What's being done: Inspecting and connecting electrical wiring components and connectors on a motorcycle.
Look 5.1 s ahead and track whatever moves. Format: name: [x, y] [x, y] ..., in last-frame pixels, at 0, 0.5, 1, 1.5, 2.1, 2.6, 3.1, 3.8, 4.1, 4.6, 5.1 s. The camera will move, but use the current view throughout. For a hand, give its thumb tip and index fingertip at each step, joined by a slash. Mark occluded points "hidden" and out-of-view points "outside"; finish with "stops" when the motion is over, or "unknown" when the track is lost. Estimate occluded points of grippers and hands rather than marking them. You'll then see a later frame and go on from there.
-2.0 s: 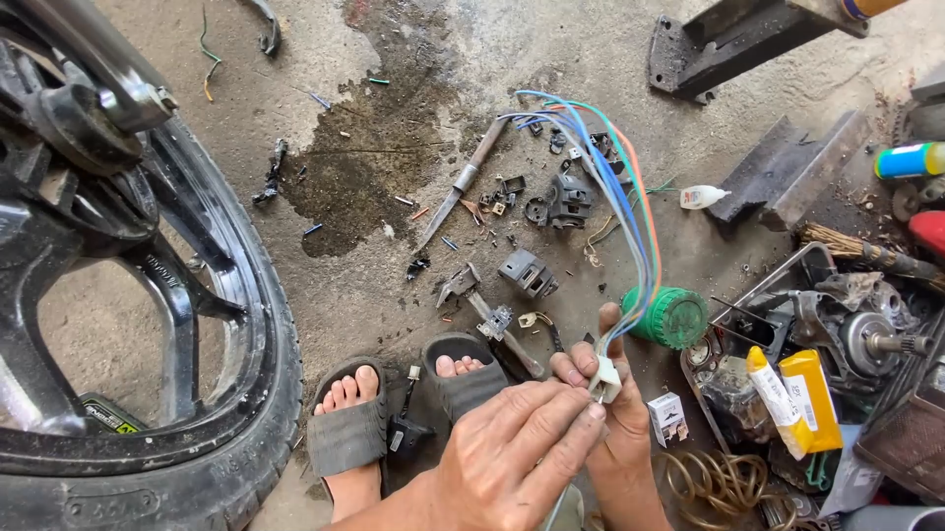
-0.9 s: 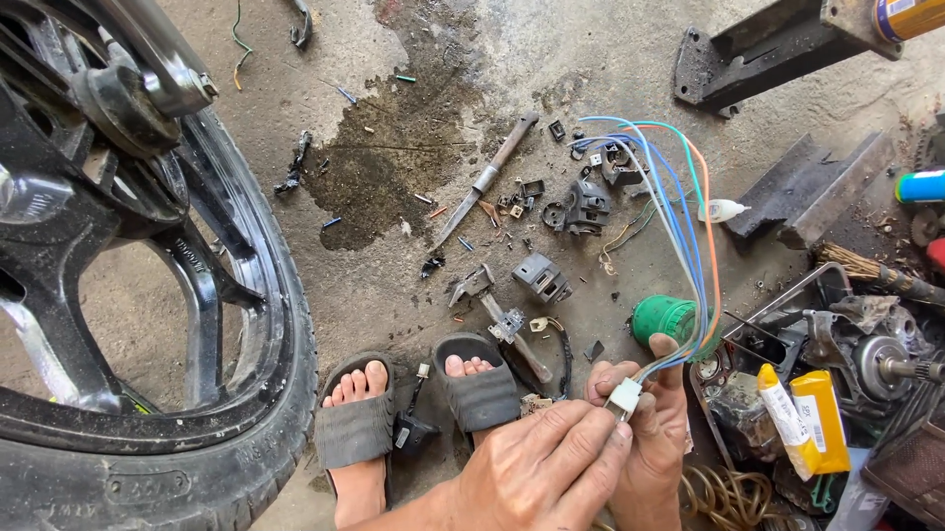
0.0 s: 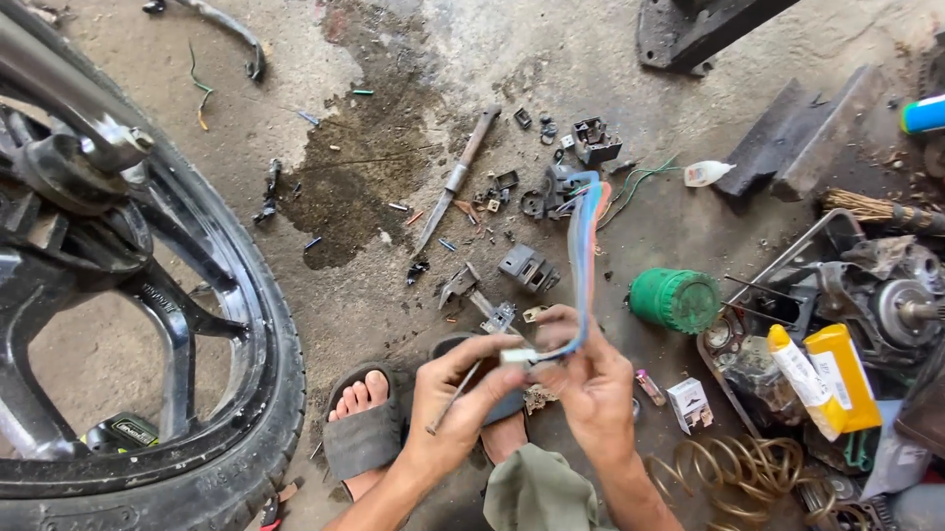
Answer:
white connector with coloured wires: [582, 295] [539, 301] [530, 304] [531, 286] [628, 261] [624, 264] [634, 258] [606, 249] [596, 257] [543, 280] [600, 222]
thin metal pick tool: [455, 395] [428, 380] [431, 391] [449, 402] [478, 457] [501, 455] [509, 455] [537, 376] [537, 386] [515, 394] [497, 401]
left hand: [521, 372]/[518, 344] [475, 355]/[476, 331] [473, 356]/[476, 344] [492, 367]/[478, 337] [513, 433]/[510, 409] [527, 425]/[540, 395] [529, 421]/[540, 389] [525, 420]/[538, 388] [534, 418]/[543, 398] [522, 434]/[532, 410] [509, 502]/[516, 470]
right hand: [533, 365]/[540, 346] [507, 366]/[505, 346] [517, 374]/[507, 351] [541, 363]/[525, 329] [569, 333]/[546, 326] [574, 336]/[551, 328] [586, 339]/[563, 329] [576, 362]/[562, 306] [578, 371]/[560, 312] [558, 389]/[546, 327] [618, 293]/[619, 274]

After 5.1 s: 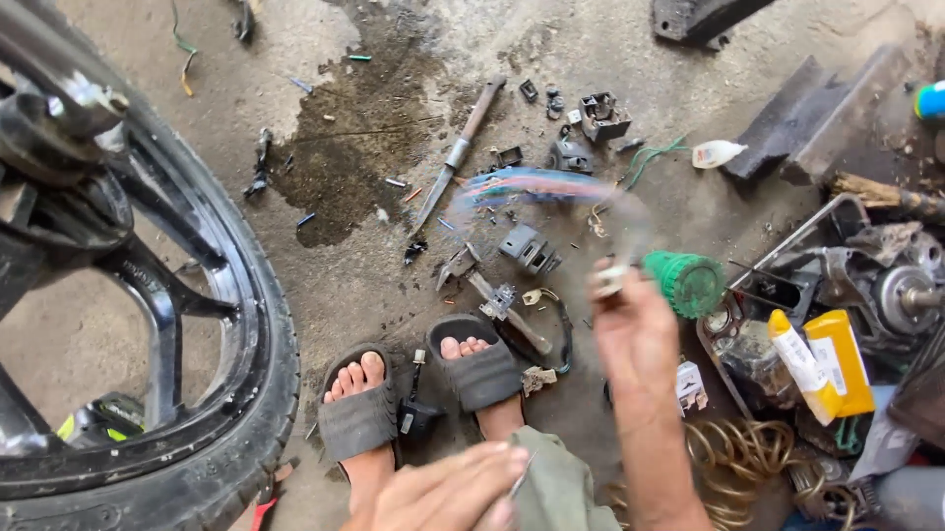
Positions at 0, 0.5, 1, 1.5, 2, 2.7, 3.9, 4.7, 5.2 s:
white connector with coloured wires: [608, 204] [519, 283] [501, 305] [568, 254] [600, 226] [620, 236] [619, 257] [443, 313] [453, 292]
thin metal pick tool: [500, 388] [484, 393] [482, 406] [480, 422] [478, 441] [584, 372] [560, 402] [434, 374] [421, 349]
light blue wire: hidden hidden [472, 236] [383, 267] stops
left hand: [512, 491]/[519, 459] [531, 346]/[529, 330] [443, 314]/[446, 318] [374, 354]/[383, 358] [514, 426]/[525, 408] [555, 431]/[586, 394] [555, 435]/[567, 410] [501, 358]/[508, 350] [487, 344]/[486, 346]
right hand: [625, 278]/[626, 258] [526, 356]/[571, 292] [489, 378]/[526, 310] [561, 331]/[563, 304] [613, 318]/[587, 299] [623, 341]/[593, 317] [606, 371]/[589, 332] [516, 381]/[520, 304] [499, 373]/[534, 321]

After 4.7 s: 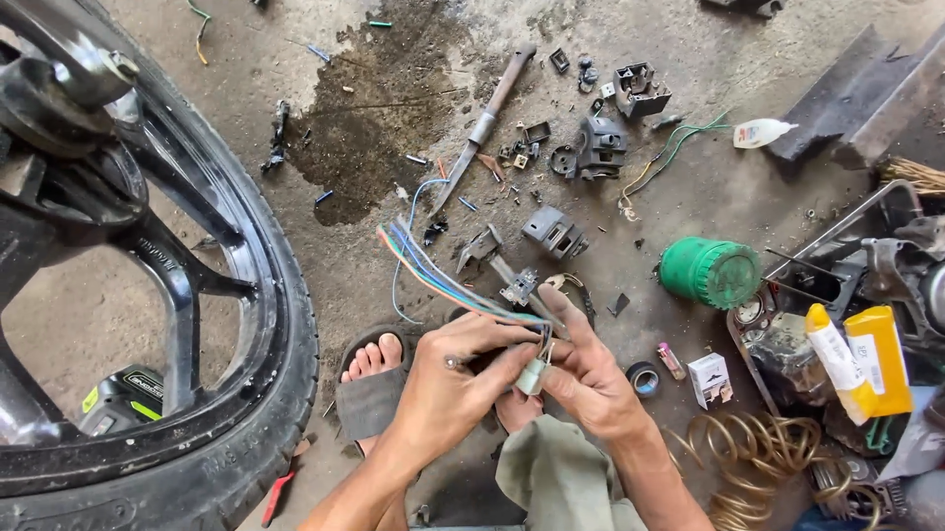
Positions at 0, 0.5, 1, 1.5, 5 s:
white connector with coloured wires: [470, 299] [480, 277] [491, 297] [561, 270] hidden
thin metal pick tool: [461, 363] [446, 336] [283, 324] [341, 340] hidden
grey wire: hidden hidden [287, 220] [381, 217] hidden
left hand: [530, 349]/[538, 341] [514, 332]/[513, 335] [374, 284]/[377, 298] [359, 350]/[358, 332] unknown
right hand: [543, 372]/[548, 291] [524, 361]/[564, 310] [534, 355]/[559, 299] [616, 310]/[633, 295] unknown

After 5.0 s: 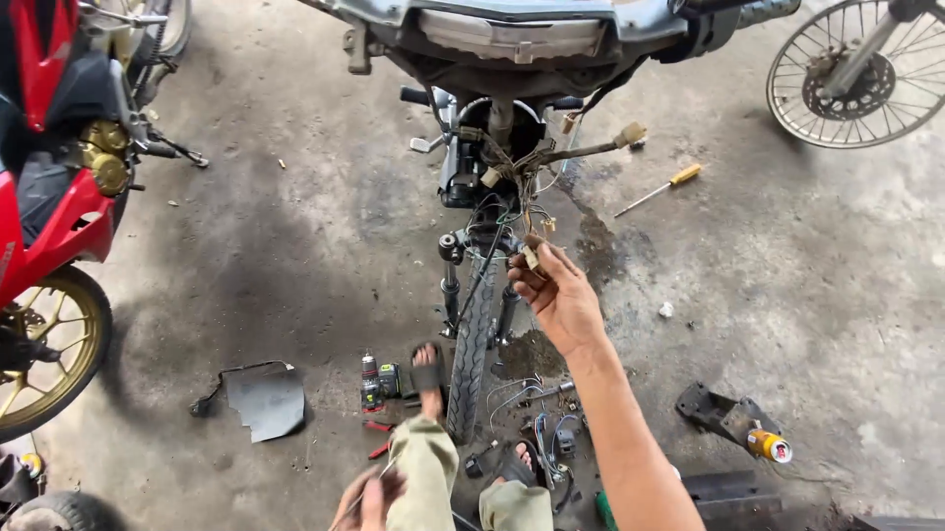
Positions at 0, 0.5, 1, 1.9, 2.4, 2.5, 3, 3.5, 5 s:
thin metal pick tool: [362, 499] [400, 216] [403, 181] [423, 159] [402, 206] [408, 215] [443, 243] [456, 281] [419, 324]
dirty beige motorcycle harness connector: [533, 258] [490, 232] [497, 232] [496, 213] [477, 232] [472, 235] [479, 243] [472, 227] [527, 241]
left hand: [375, 479]/[384, 470] [422, 207]/[427, 197] [413, 182]/[418, 164] [412, 170]/[423, 168] [420, 201]/[409, 189] [424, 215]/[414, 198] [451, 255]/[446, 227] [443, 285]/[455, 293] [403, 333]/[422, 307]
right hand: [541, 253]/[527, 240] [503, 225]/[479, 221] [507, 228]/[485, 229] [506, 212]/[489, 208] [483, 230]/[475, 228] [476, 233]/[470, 235] [483, 238]/[475, 243] [481, 225]/[465, 225] [550, 236]/[510, 223]

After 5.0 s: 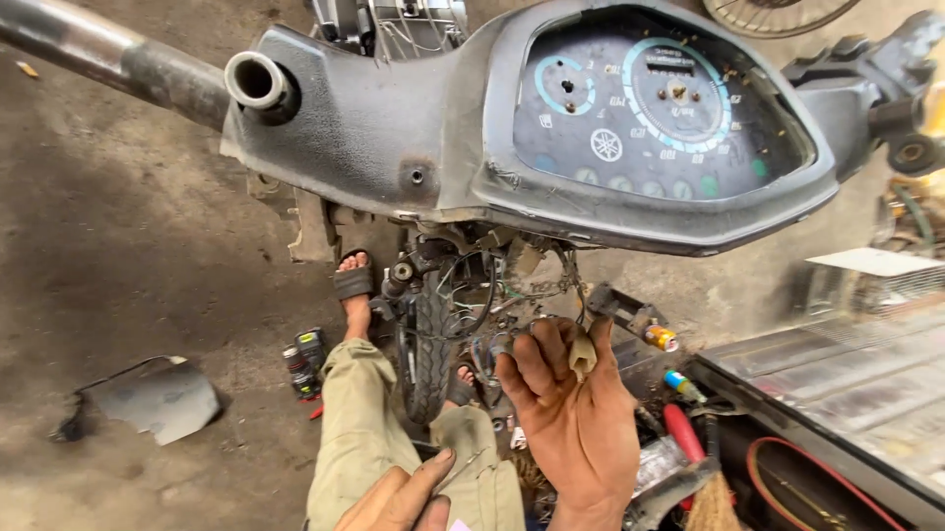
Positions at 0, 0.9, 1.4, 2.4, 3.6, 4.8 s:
thin metal pick tool: [458, 472] [487, 404] [479, 388] [484, 364] [473, 365] [442, 441]
dirty beige motorcycle harness connector: [582, 354] [569, 328] [571, 316] [580, 316] [509, 334] [553, 308]
left hand: [441, 490]/[451, 443] [455, 442]/[464, 407] [448, 423]/[457, 393] [460, 399]/[474, 371] [458, 402]/[455, 376] [419, 474]/[440, 446]
right hand: [608, 343]/[552, 325] [574, 328]/[565, 292] [573, 326]/[564, 279] [571, 337]/[584, 291] [515, 331]/[497, 335] [581, 305]/[559, 297]

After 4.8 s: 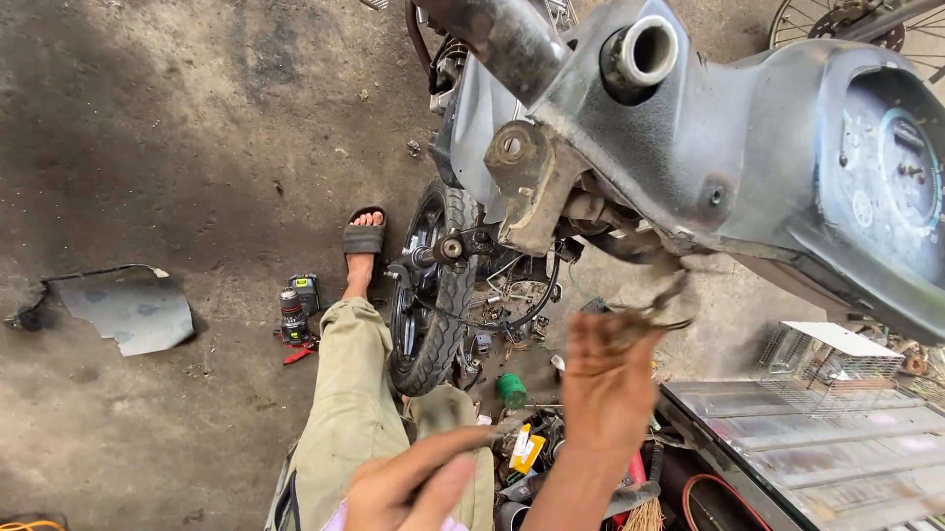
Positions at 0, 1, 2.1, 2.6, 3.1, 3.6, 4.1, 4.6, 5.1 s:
thin metal pick tool: [495, 434] [581, 373] [536, 380] [553, 357] [574, 398] [566, 388] [567, 379] [568, 378] [569, 371]
dirty beige motorcycle harness connector: [628, 327] [631, 345] [580, 337] [585, 332] [625, 351] [616, 344] [610, 346] stops
left hand: [468, 462]/[490, 439] [554, 402]/[573, 385] [525, 398]/[542, 377] [519, 403]/[539, 360] [510, 459]/[551, 417] [510, 436]/[549, 405] [523, 431]/[550, 382] [521, 428]/[550, 383] [538, 419]/[555, 378]
right hand: [658, 331]/[636, 318] [659, 347]/[624, 326] [595, 333]/[569, 338] [610, 332]/[578, 319] [645, 344]/[612, 333] [647, 341]/[611, 341] [638, 340]/[603, 332] [639, 342]/[608, 337] [633, 339]/[596, 328]

